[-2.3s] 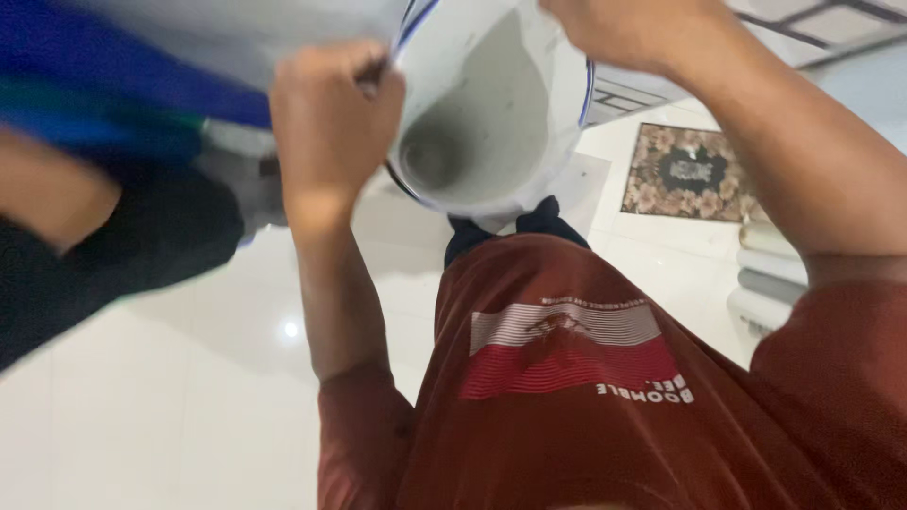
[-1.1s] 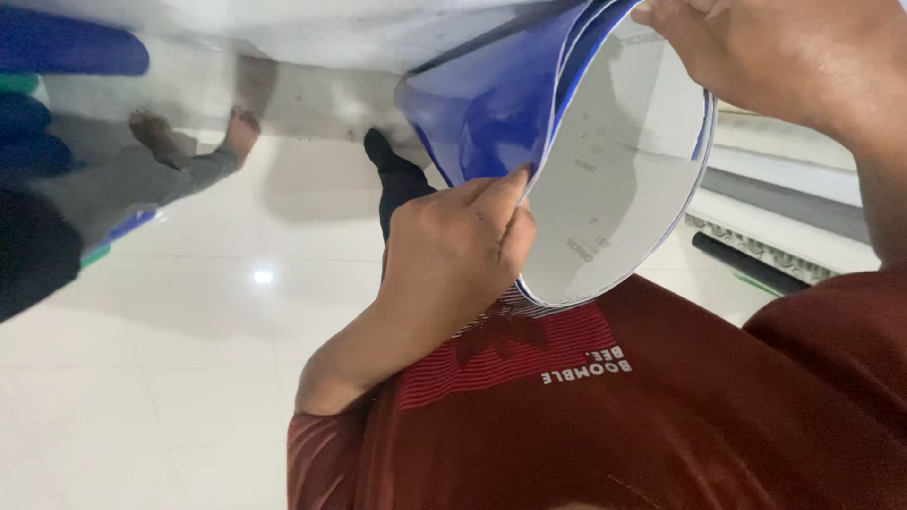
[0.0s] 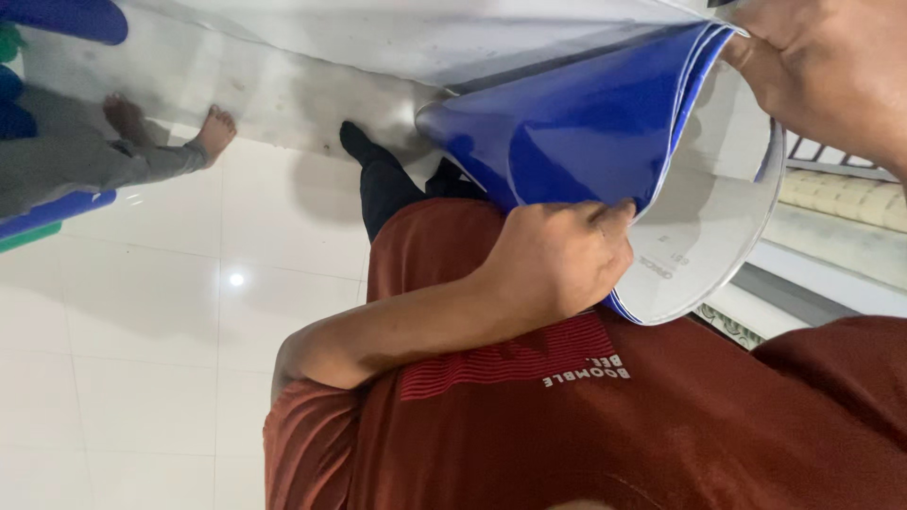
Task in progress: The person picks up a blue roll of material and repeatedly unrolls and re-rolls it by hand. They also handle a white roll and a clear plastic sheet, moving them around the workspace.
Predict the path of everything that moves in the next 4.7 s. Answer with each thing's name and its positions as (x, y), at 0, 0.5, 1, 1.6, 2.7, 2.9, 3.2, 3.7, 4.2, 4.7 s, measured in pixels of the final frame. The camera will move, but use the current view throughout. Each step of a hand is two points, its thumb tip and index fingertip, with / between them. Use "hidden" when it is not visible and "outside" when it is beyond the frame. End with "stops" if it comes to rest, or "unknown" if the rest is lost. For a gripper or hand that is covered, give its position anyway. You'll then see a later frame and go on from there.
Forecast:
blue sheet roll with white backing: (624, 153) (625, 144) (626, 136) (573, 152) (582, 147) (583, 152) (579, 158) (571, 135) (531, 131) (497, 173)
left hand: (623, 236)/(629, 202) (608, 148)/(601, 147) (569, 18)/(524, 44) (524, 13)/(492, 42) (530, 21)/(493, 56) (527, 19)/(489, 56) (525, 25)/(487, 63) (568, 44)/(507, 59) (519, 153)/(504, 134) (398, 162)/(376, 123)

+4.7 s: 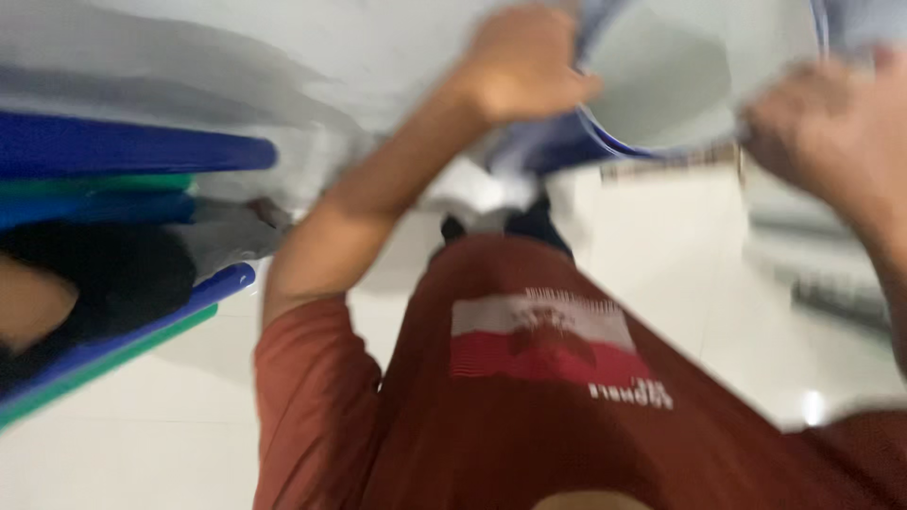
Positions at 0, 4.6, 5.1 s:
blue sheet roll with white backing: (645, 82) hidden (387, 167)

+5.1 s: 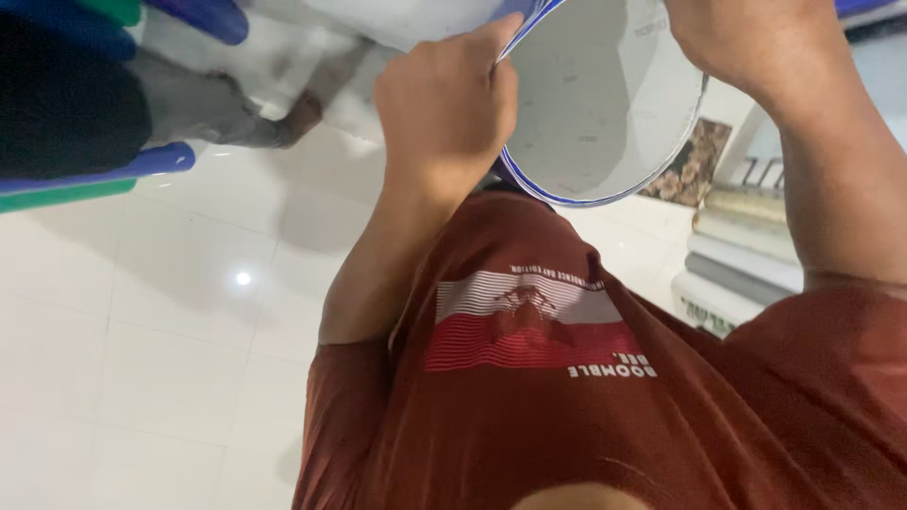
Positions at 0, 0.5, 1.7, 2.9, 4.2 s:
blue sheet roll with white backing: (588, 102) (647, 118) (746, 148) (769, 143) (722, 133)
left hand: (499, 58)/(516, 16) (589, 121)/(605, 79) (739, 169)/(761, 127) (697, 31)/(657, 53) outside/(673, 25)

